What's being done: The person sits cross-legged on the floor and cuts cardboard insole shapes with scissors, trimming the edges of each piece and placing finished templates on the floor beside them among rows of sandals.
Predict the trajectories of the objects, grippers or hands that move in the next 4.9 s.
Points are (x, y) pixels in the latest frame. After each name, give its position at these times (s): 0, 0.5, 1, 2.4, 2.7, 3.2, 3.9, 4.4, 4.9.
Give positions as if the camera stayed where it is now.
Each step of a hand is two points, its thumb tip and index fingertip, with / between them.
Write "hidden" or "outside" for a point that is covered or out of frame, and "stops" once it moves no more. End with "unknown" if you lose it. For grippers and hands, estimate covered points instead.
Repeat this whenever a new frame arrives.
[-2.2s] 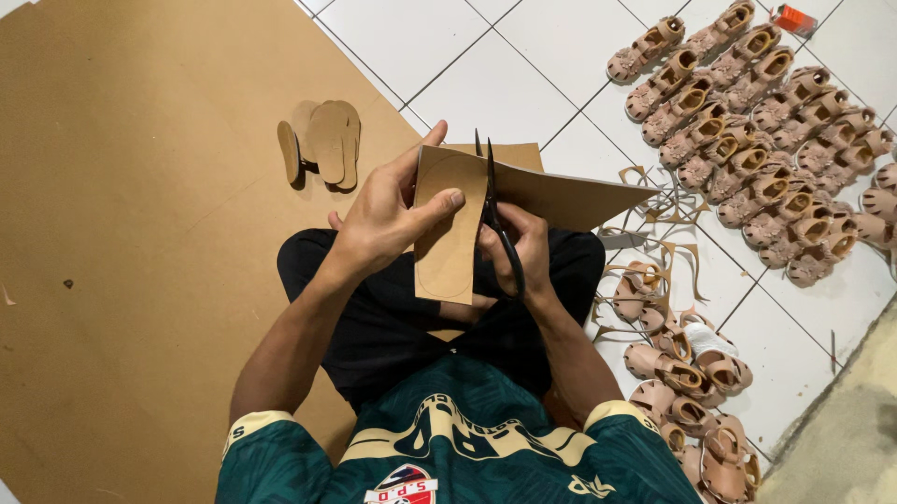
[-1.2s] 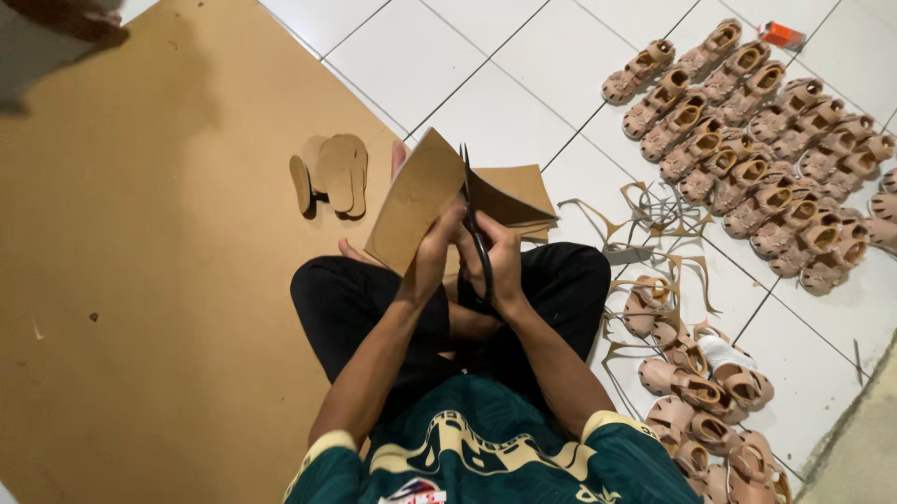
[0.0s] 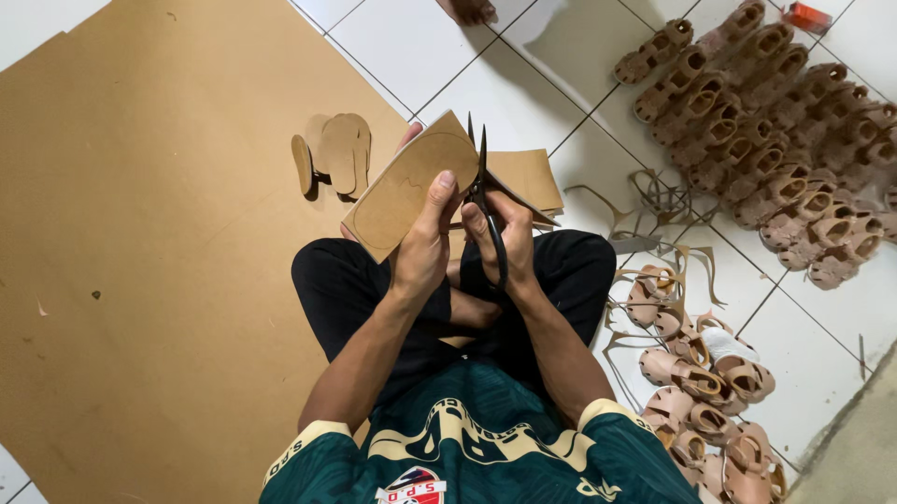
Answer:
cardboard insole piece: (411, 186) (406, 179) (400, 163) (405, 163) (403, 160) (404, 147) (402, 154) (400, 149) (406, 138)
cardboard sheet remnant: (513, 200) (484, 202) (457, 204) (456, 206) (453, 213) (453, 204) (441, 214) (432, 221) (444, 236)
left hand: (447, 176)/(420, 128) (447, 176)/(428, 126) (434, 163)/(431, 149) (437, 172)/(445, 172) (437, 173)/(446, 179) (429, 156)/(428, 156) (434, 171)/(442, 181) (434, 174)/(439, 173) (425, 162)/(415, 141)
right hand: (464, 209)/(464, 216) (468, 216)/(462, 204) (459, 216)/(457, 210) (466, 217)/(462, 202) (466, 220)/(461, 209) (466, 219)/(457, 194) (463, 213)/(463, 224) (464, 224)/(458, 212) (456, 223)/(458, 212)

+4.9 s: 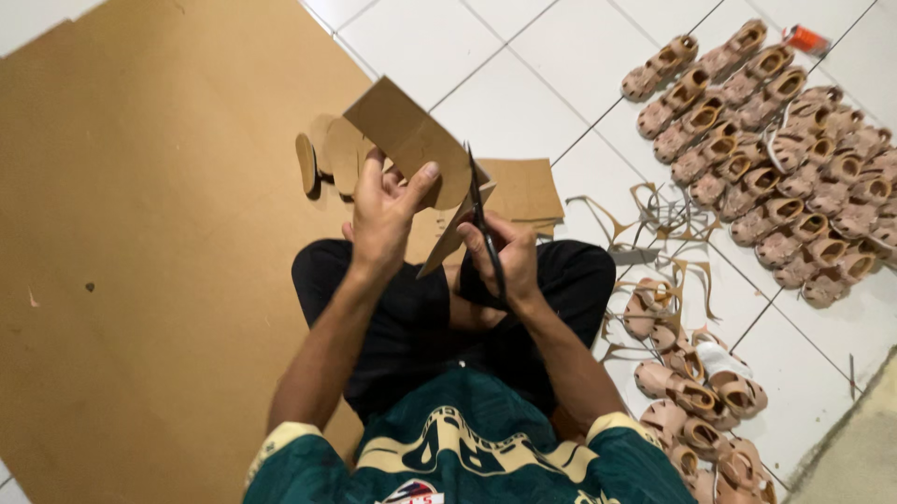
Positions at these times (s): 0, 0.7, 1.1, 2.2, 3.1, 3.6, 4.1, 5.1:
black scissors: (478, 214) (474, 211) (478, 215) (480, 224) (484, 234) (499, 249) (501, 248) (501, 231)
cardboard insole piece: (413, 141) (414, 151) (419, 152) (436, 175) (441, 184) (457, 207) (464, 218) (470, 241)
cardboard sheet remnant: (447, 241) (434, 242) (435, 240) (443, 261) (451, 272) hidden hidden hidden
left hand: (432, 166)/(422, 145) (431, 177)/(421, 154) (432, 178)/(427, 150) (432, 177)/(427, 145) (437, 168)/(435, 142) (453, 185)/(453, 159) (457, 185)/(454, 153) (468, 208)/(465, 165)
right hand: (460, 228)/(461, 217) (460, 225)/(455, 223) (462, 234)/(459, 229) (460, 237)/(462, 228) (463, 243)/(467, 234) (476, 238)/(470, 226) (478, 233)/(469, 219) (481, 237)/(474, 211)

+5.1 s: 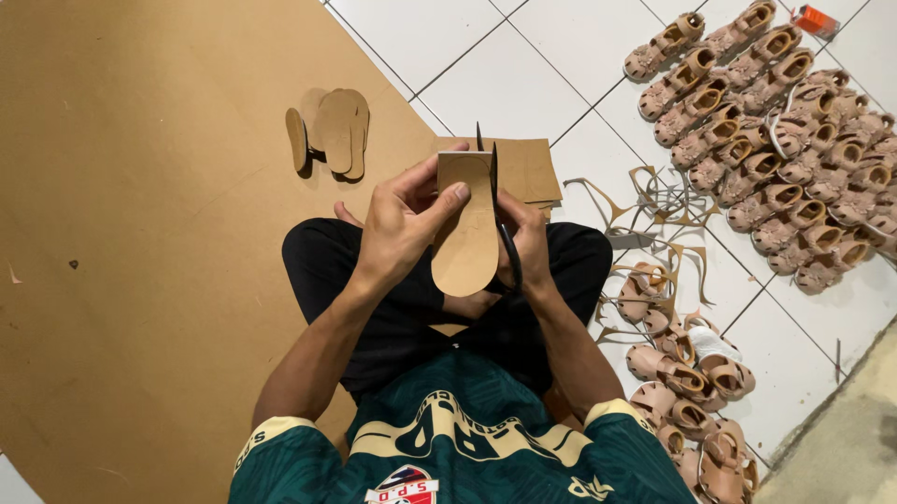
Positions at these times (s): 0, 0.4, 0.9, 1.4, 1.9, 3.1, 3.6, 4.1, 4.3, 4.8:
black scissors: (498, 213) (494, 211) (491, 212) (493, 215) (470, 190) (467, 190) (475, 194) (476, 199) (466, 194) (470, 192)
cardboard insole piece: (465, 223) (456, 222) (445, 221) (436, 220) (409, 164) (399, 182) (400, 174) (397, 166) (391, 157) (395, 166)
left hand: (464, 188)/(462, 143) (461, 191)/(453, 136) (456, 191)/(451, 137) (458, 192)/(463, 139) (449, 169)/(408, 122) (432, 173)/(416, 135) (437, 169)/(428, 127) (429, 168)/(427, 127) (425, 152)/(412, 117) (431, 165)/(427, 135)
right hand: (476, 218)/(470, 192) (474, 224)/(470, 202) (474, 226)/(473, 212) (479, 231)/(477, 220) (453, 196)/(450, 195) (452, 205)/(448, 204) (458, 209)/(449, 193) (459, 213)/(452, 208) (449, 204)/(442, 198) (457, 205)/(453, 209)

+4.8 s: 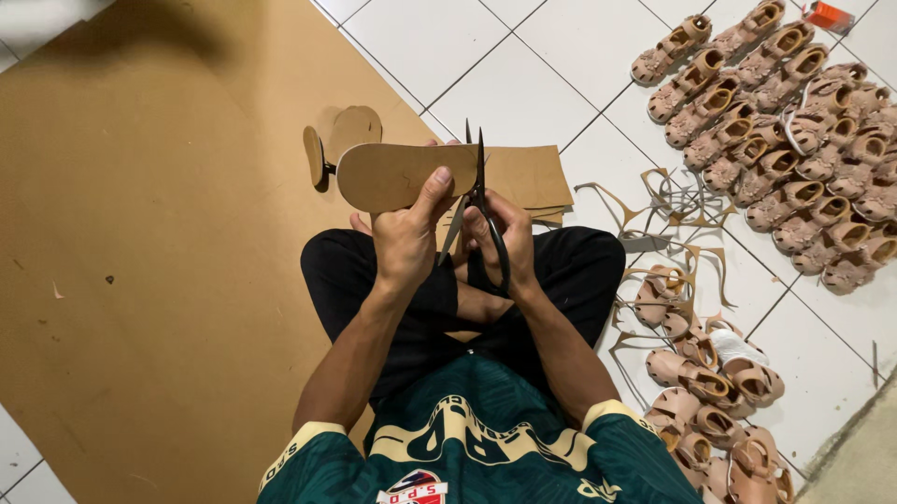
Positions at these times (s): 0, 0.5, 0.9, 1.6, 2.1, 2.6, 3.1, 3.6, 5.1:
black scissors: (479, 199) (481, 204) (483, 209) (476, 203) (464, 198) (469, 199) (470, 204) (471, 208) (472, 220)
cardboard insole piece: (406, 176) (403, 170) (401, 161) (402, 137) (397, 141) (403, 150) stops
cardboard sheet remnant: (454, 230) (453, 236) (449, 239) (459, 232) (441, 219) (441, 217) (440, 232) (441, 233) (424, 237)
left hand: (440, 174)/(437, 146) (438, 171)/(437, 147) (438, 171)/(435, 147) (429, 154)/(416, 134) (421, 164)/(405, 156) (429, 175)/(421, 171) (427, 175)/(417, 153) (427, 174)/(417, 155) (423, 180)/(416, 147)
right hand: (467, 212)/(464, 216) (469, 221)/(456, 209) (467, 225)/(461, 215) (458, 217)/(456, 208) (456, 218)/(447, 203) (455, 216)/(453, 208) (459, 226)/(453, 216) (460, 230)/(452, 214) (458, 241)/(461, 243)

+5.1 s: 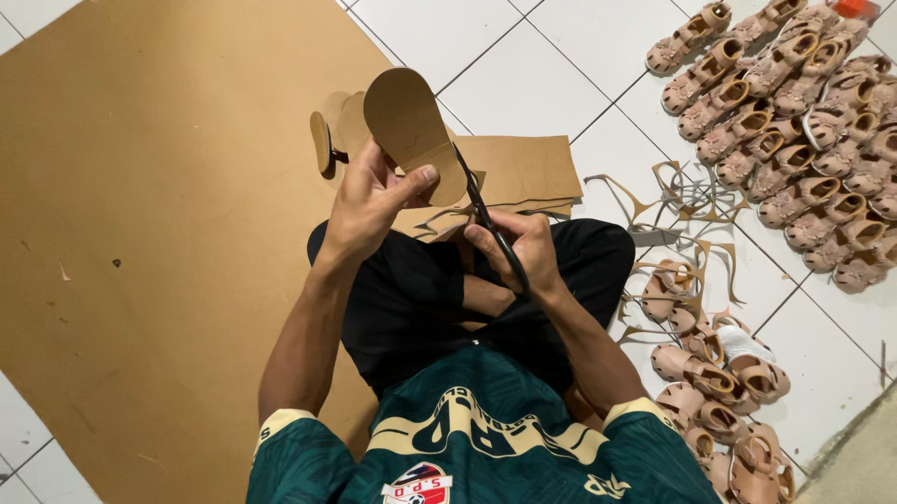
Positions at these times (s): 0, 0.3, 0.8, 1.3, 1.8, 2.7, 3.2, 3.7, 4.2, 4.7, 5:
black scissors: (481, 210) (505, 197) (508, 173) (526, 170) (506, 227) (509, 244) (537, 202) (504, 215) (501, 220) (520, 212) (531, 176)
cardboard insole piece: (413, 136) (396, 136) (420, 187) (465, 229) (464, 233) (440, 244) (436, 196) (389, 157) (392, 177) (393, 174) (425, 182)
cardboard sheet remnant: (437, 224) (460, 276) stops
left hand: (432, 167)/(426, 134) (421, 162)/(414, 142) (436, 186)/(437, 173) (474, 202)/(468, 173) (458, 197)/(466, 185) (454, 220)/(456, 201) (421, 168)/(417, 146) (430, 160)/(437, 151) (432, 183)/(445, 170) (439, 191)/(446, 182) (452, 193)/(457, 192)
right hand: (466, 231)/(469, 233) (493, 207)/(481, 211) (468, 188)/(482, 164) (483, 199)/(500, 161) (499, 246)/(505, 207) (495, 263)/(505, 230) (517, 210)/(519, 208) (478, 227)/(489, 208) (469, 248)/(495, 201) (487, 233)/(502, 208) (488, 209)/(507, 183)

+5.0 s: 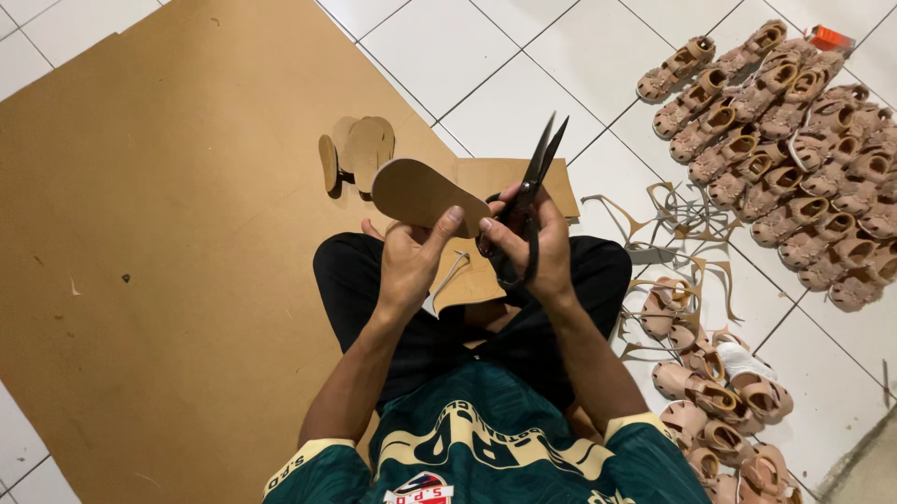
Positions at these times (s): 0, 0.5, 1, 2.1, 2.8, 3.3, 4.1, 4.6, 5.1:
black scissors: (528, 193) (509, 236) (499, 250) (511, 254) (508, 264) (509, 226) (532, 259) (576, 280) (495, 283)
cardboard insole piece: (428, 199) (402, 194) (398, 197) (399, 201) (404, 209) (444, 213) (360, 146) stops
cardboard sheet remnant: (467, 274) (467, 274) (467, 274) (467, 274) (467, 274) (467, 274) (467, 274) (464, 272) (432, 143)
left hand: (454, 209)/(458, 209) (430, 204)/(434, 192) (428, 212)/(430, 195) (426, 220)/(418, 199) (434, 226)/(431, 216) (432, 202)/(432, 190) (343, 114)/(318, 107) (462, 254)/(440, 235) (419, 176)/(394, 141)
right hand: (488, 224)/(506, 200) (474, 254)/(500, 217) (474, 285)/(498, 233) (488, 286)/(503, 244) (491, 297)/(512, 256) (478, 249)/(491, 230) (506, 270)/(513, 266) (551, 278)/(559, 276) (486, 287)/(478, 293)

